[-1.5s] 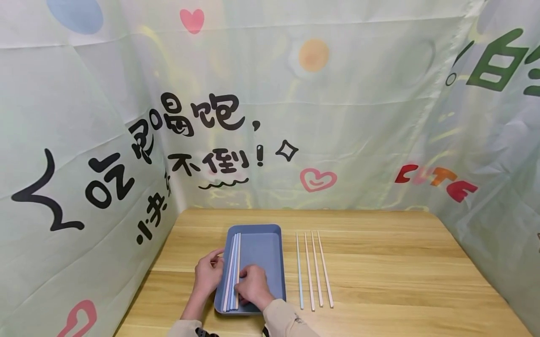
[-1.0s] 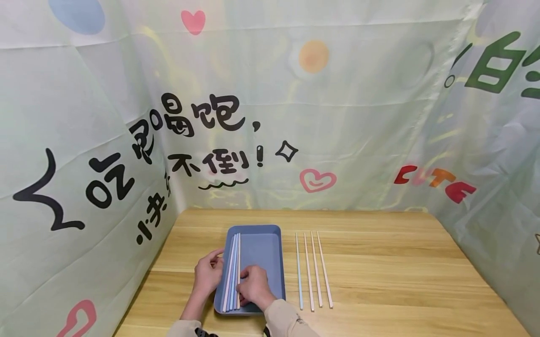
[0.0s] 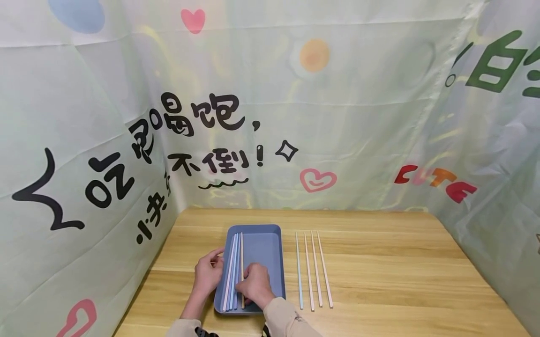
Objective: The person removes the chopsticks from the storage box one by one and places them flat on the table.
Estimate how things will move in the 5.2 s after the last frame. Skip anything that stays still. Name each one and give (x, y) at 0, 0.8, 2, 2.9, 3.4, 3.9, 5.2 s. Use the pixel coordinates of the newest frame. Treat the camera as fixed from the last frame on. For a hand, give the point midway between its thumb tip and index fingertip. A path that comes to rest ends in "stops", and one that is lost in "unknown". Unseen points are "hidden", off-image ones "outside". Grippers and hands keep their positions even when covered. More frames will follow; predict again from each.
yellow chopstick: (242, 269) (250, 261) (301, 253) (328, 264) (332, 267) stops
right hand: (245, 287) (254, 279) (308, 268) (335, 281) (339, 284) (339, 279) (269, 266)

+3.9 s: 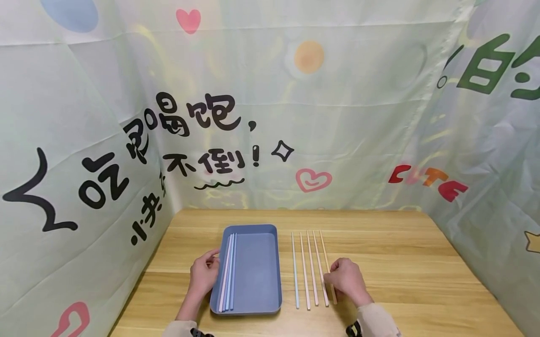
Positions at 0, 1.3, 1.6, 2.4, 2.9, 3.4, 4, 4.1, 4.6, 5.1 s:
purple-blue chopstick: (234, 271) (234, 271) (234, 271) (234, 271) (234, 270) (235, 270) (237, 270) (237, 270) (237, 268) (243, 262)
right hand: (335, 278) (266, 266) (253, 271) (238, 287) (235, 288) (239, 288) (241, 288) (241, 287) (240, 287) (246, 280)

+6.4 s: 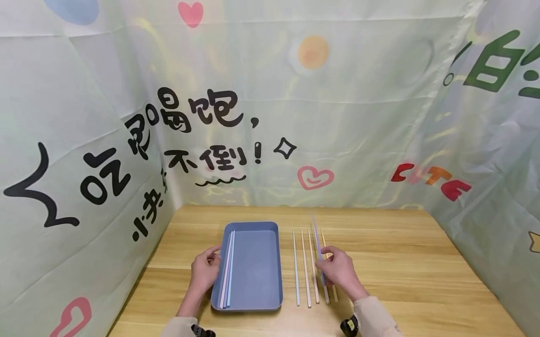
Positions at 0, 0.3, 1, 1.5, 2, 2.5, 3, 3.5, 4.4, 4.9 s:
purple-blue chopstick: (320, 251) (331, 257) (337, 262) stops
right hand: (325, 260) (337, 266) (344, 276) (334, 260) (297, 255) (261, 268) (242, 277) (234, 279) (240, 283) (244, 277)

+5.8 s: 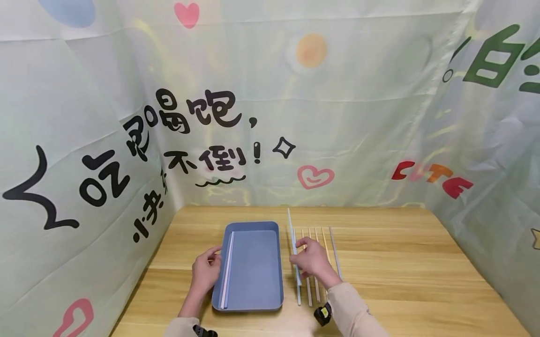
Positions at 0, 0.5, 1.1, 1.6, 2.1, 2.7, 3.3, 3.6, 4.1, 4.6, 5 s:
light blue chopstick: (294, 247) (321, 252) (346, 259) stops
right hand: (298, 256) (326, 259) (352, 267) (354, 272) (346, 259) (291, 250) (253, 263) (243, 270) (234, 277) stops

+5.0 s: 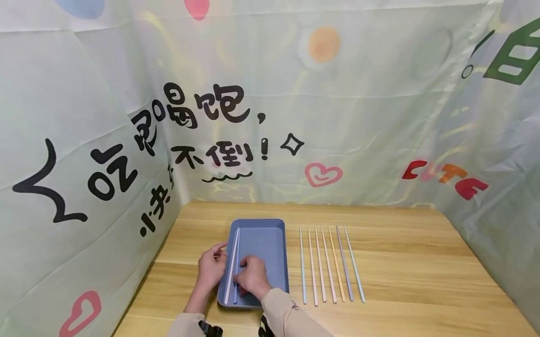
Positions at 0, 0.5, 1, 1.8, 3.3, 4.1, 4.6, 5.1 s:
purple-blue chopstick: (237, 266) (242, 265) (257, 254) (311, 246) (362, 261) stops
right hand: (241, 276) (243, 278) (260, 262) (315, 251) (369, 269) (369, 268) (329, 252) (277, 253)

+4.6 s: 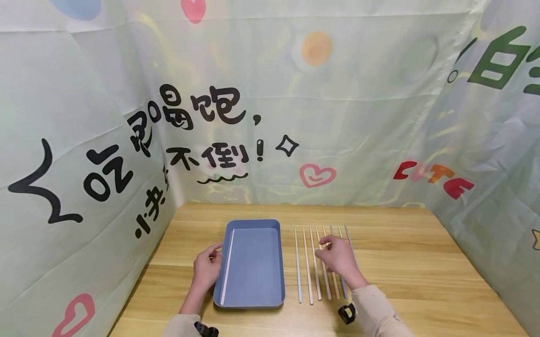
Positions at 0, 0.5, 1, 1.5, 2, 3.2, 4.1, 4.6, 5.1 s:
pale pink chopstick: (229, 267) (229, 267) (229, 267) (229, 267) (228, 266) (233, 266) (261, 250) (287, 245) (310, 244)
right hand: (324, 250) (273, 252) (246, 265) (236, 272) (232, 275) (235, 279) (265, 260) (290, 254) (316, 254)

